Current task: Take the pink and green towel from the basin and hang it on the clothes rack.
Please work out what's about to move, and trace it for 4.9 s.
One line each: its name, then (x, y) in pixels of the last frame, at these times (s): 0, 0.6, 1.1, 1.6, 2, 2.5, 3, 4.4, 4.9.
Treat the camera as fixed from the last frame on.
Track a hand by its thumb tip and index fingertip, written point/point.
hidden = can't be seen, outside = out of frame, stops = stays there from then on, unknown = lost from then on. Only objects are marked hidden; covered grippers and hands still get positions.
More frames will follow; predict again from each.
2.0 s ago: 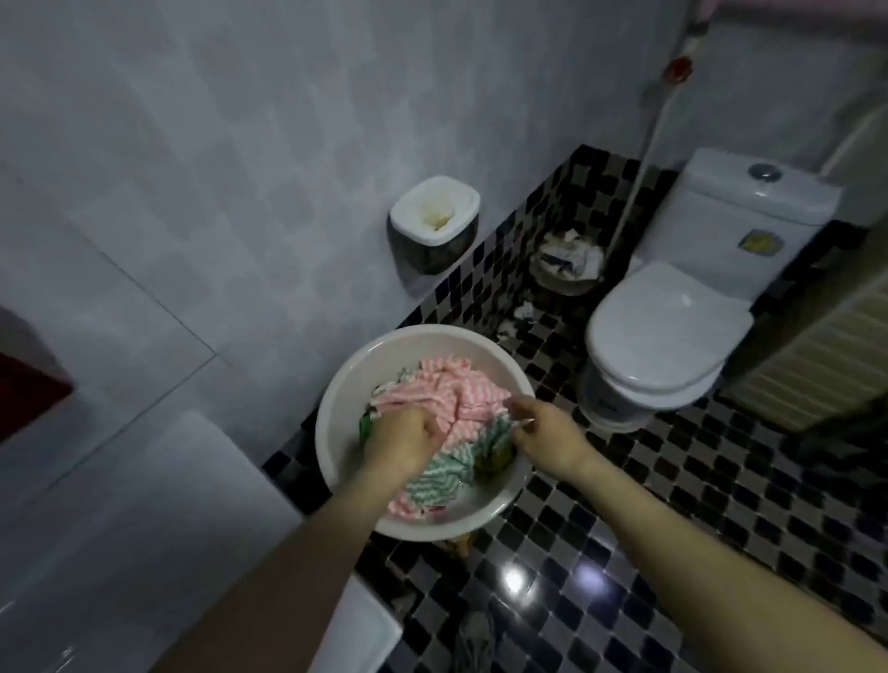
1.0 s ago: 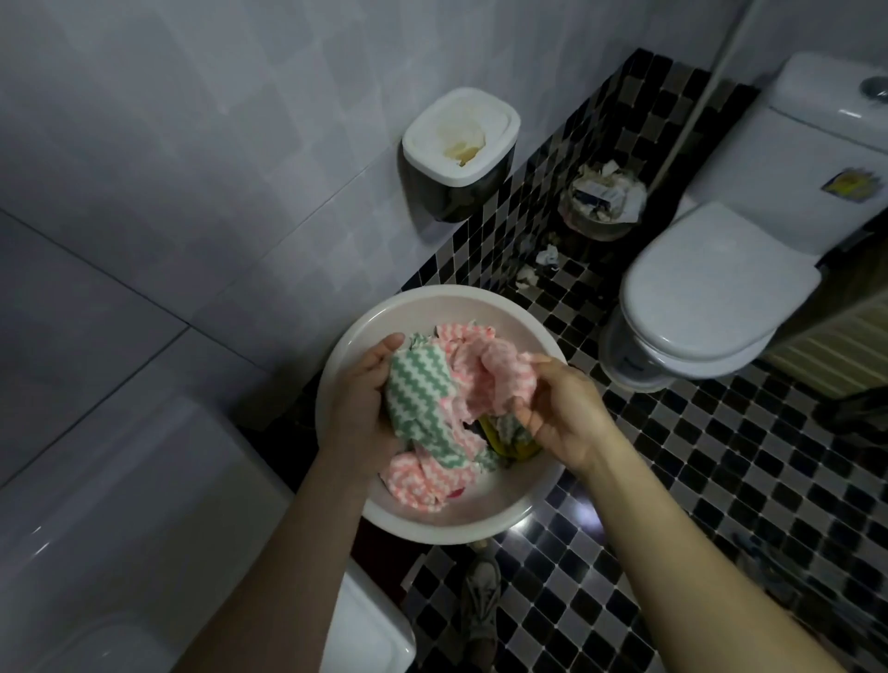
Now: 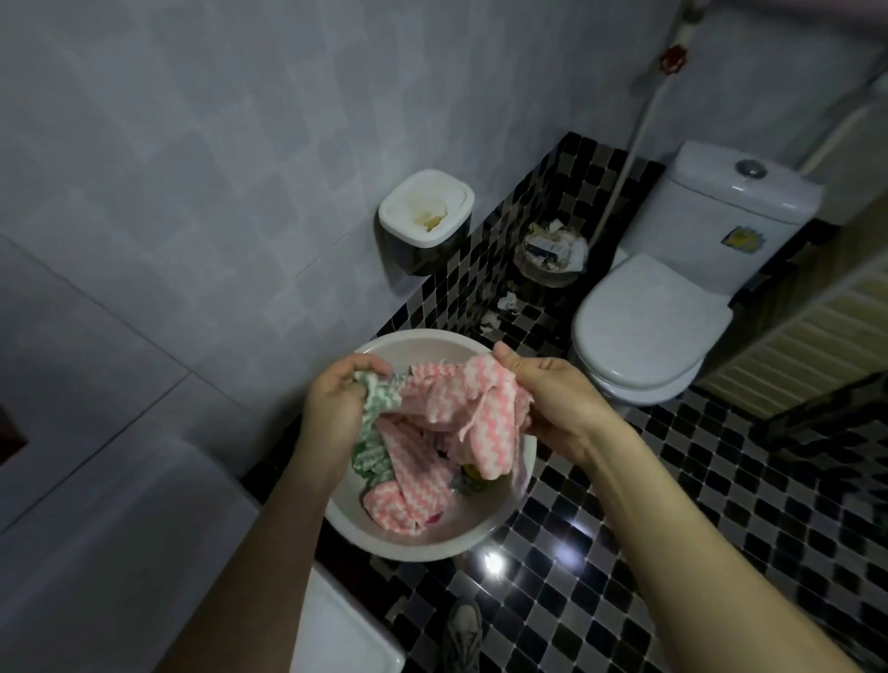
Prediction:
pink zigzag towel: (437, 395) (527, 372) (854, 411) outside outside outside outside outside outside
pink zigzag towel: (495, 420) (598, 426) outside outside outside outside hidden outside outside
green zigzag towel: (375, 416) (476, 404) (764, 435) outside outside outside outside outside outside
left hand: (367, 395)/(391, 372) (501, 286)/(495, 329) outside outside outside outside outside outside outside
right hand: (489, 351)/(483, 391) (578, 397)/(575, 387) outside outside outside outside outside outside outside

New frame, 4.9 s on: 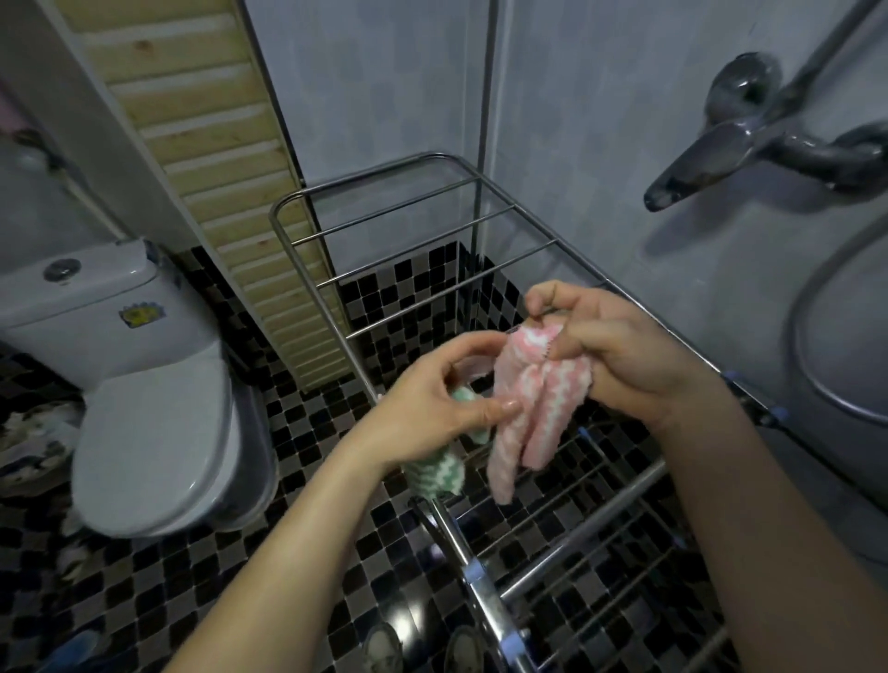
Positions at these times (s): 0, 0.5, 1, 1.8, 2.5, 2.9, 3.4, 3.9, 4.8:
pink zigzag towel: (534, 402) (544, 424) (479, 420) (500, 441) (482, 460) stops
green zigzag towel: (437, 469) (413, 518) hidden hidden (407, 456) (367, 438) (367, 391) (387, 330) (403, 316)
left hand: (520, 406)/(518, 341) (488, 454)/(491, 441) (425, 402)/(423, 399) (451, 470)/(450, 465) (392, 434)/(391, 387) (338, 410)/(338, 400) (241, 347)/(273, 405) (293, 300)/(289, 293) (336, 280)/(337, 279)
right hand: (548, 358)/(531, 319) (599, 393)/(581, 356) (530, 369)/(528, 347) (543, 415)/(559, 405) (446, 399)/(419, 422) (378, 426)/(365, 423) (365, 364)/(358, 375) (400, 274)/(399, 273) (419, 263)/(433, 226)

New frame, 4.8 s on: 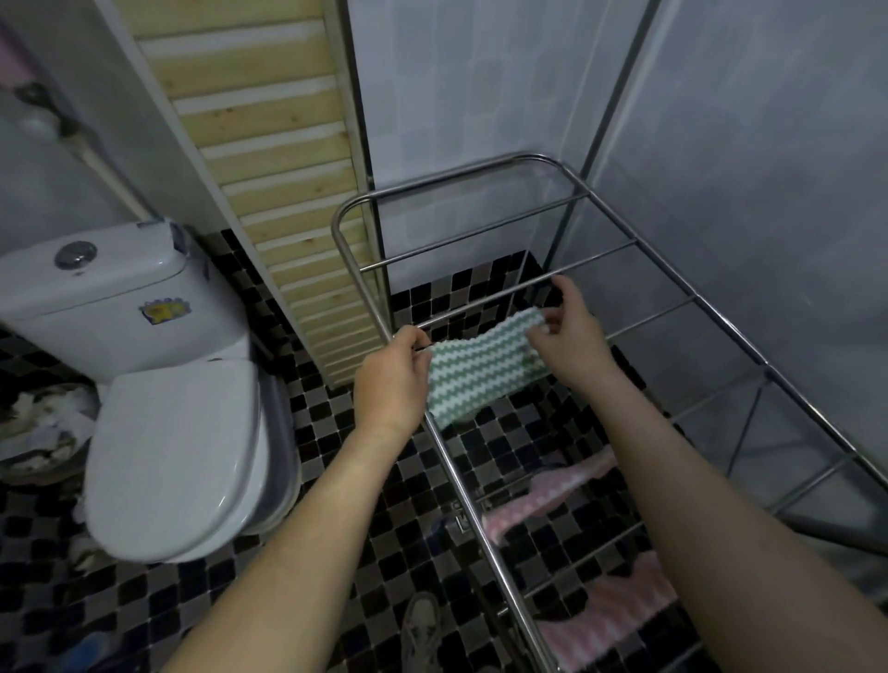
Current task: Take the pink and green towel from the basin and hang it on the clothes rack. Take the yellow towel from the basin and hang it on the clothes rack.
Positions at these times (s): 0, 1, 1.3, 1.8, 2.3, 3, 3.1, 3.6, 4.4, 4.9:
green zigzag towel: (483, 366) (483, 396) (486, 400) (509, 390) stops
left hand: (427, 345)/(427, 342) (461, 406)/(460, 397) (459, 403)/(459, 394) (390, 505)/(405, 485) outside outside outside outside outside outside
right hand: (532, 327)/(552, 276) (521, 382)/(509, 372) (529, 387)/(515, 373) (456, 462)/(446, 472) outside outside outside outside outside outside

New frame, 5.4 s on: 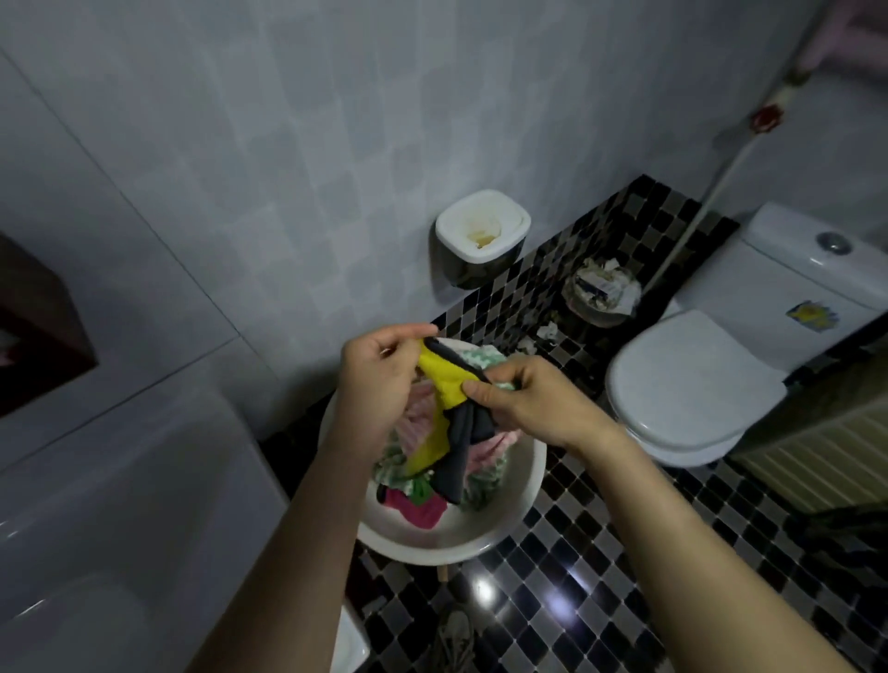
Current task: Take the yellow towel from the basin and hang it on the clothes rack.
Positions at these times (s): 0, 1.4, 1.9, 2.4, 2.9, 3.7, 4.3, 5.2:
yellow towel with dark edging: (447, 416) outside outside outside outside outside outside outside
pink zigzag towel: (491, 447) hidden outside outside hidden hidden hidden hidden
green zigzag towel: (484, 359) outside outside outside hidden outside outside hidden
left hand: (415, 345)/(440, 333) outside outside outside outside outside outside outside
right hand: (461, 386)/(485, 416) outside outside unknown

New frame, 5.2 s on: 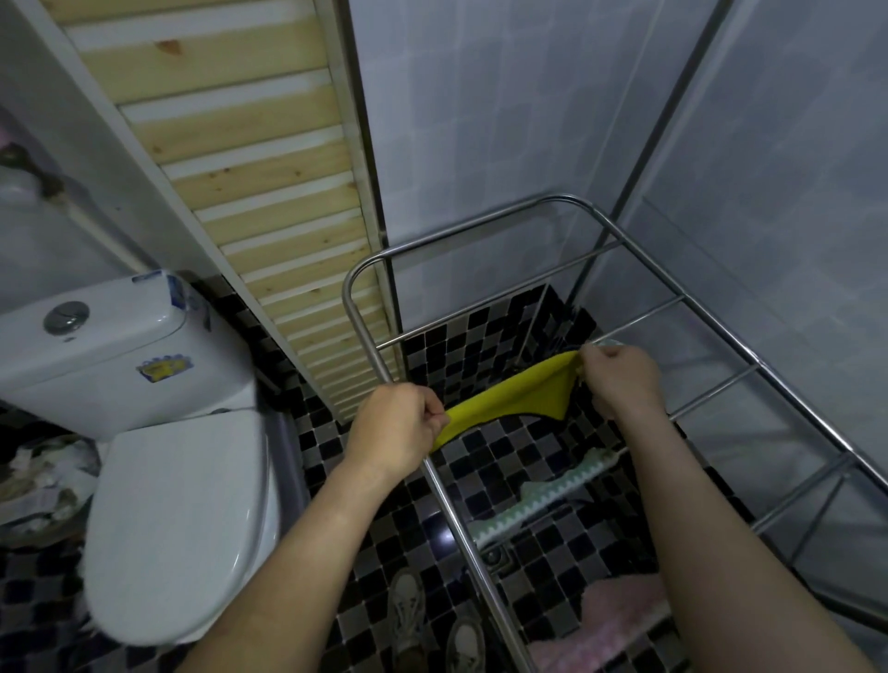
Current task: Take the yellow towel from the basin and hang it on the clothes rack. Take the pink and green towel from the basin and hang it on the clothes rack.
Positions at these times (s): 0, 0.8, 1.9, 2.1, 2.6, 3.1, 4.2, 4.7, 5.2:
yellow towel with dark edging: (511, 395) (504, 394) (490, 408) stops
pink zigzag towel: hidden hidden (552, 402) (540, 431) (457, 448) (461, 483) (459, 381) (466, 324) (439, 309)
green zigzag towel: hidden (611, 318) (550, 354) (536, 373) (562, 410) (564, 374) (546, 247) (555, 234) (526, 222)
left hand: (446, 408)/(444, 411) (449, 407)/(441, 414) (493, 404)/(504, 381) (491, 421)/(505, 403) (366, 356)/(383, 354) (486, 359)/(451, 377) (502, 297)/(488, 300) (427, 309)/(432, 304) (387, 290)/(385, 287)
right hand: (586, 347)/(582, 377) (567, 333)/(580, 335) (588, 357)/(571, 352) (581, 376)/(558, 376) (569, 407)/(546, 370) (466, 459)/(490, 400) (513, 309)/(499, 292) (540, 284)/(538, 261) (501, 259)/(504, 240)

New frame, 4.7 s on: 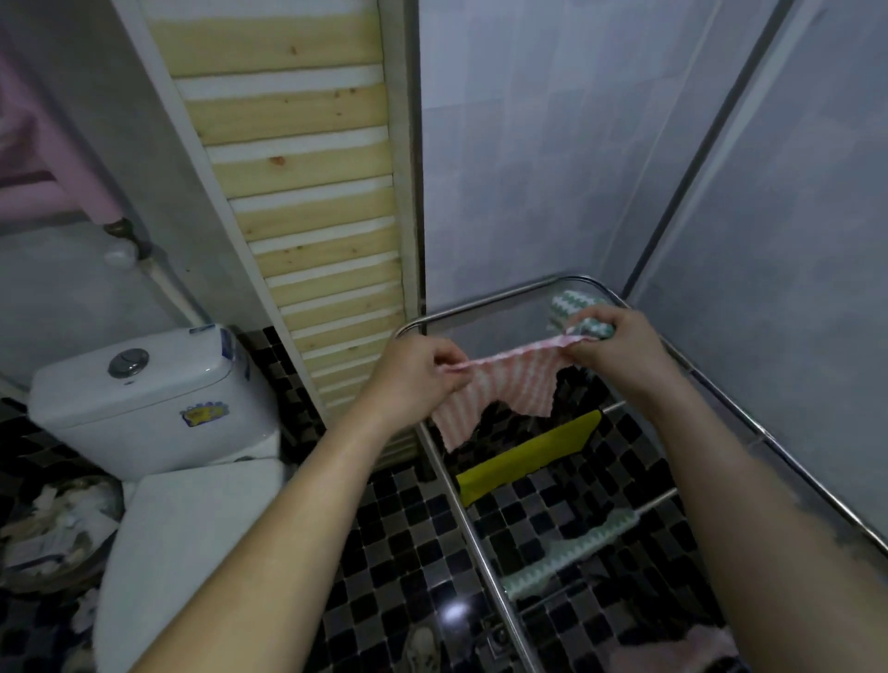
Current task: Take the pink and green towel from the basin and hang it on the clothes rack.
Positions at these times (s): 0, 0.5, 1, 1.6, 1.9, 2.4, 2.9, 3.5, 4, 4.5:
pink zigzag towel: (502, 384) (473, 369) (476, 389) (477, 377) (475, 388) (488, 382) stops
green zigzag towel: (579, 314) (550, 300) (559, 344) (550, 341) (556, 338) (541, 362) (536, 427) (621, 518) (648, 558) (768, 557)
left hand: (471, 370)/(475, 366) (430, 352)/(429, 349) (443, 391)/(439, 385) (434, 388)/(435, 383) (431, 391)/(431, 388) (476, 346)/(494, 354) (541, 393)/(554, 395) (600, 500)/(603, 475) (568, 509)/(589, 510) (714, 533)/(724, 561)
right hand: (565, 354)/(564, 335) (528, 329)/(531, 314) (521, 362)/(536, 353) (520, 361)/(530, 351) (529, 351)/(533, 348) (564, 339)/(527, 332) (613, 399)/(554, 403) (690, 457)/(670, 469) (755, 520)/(751, 534) (854, 482)/(840, 477)

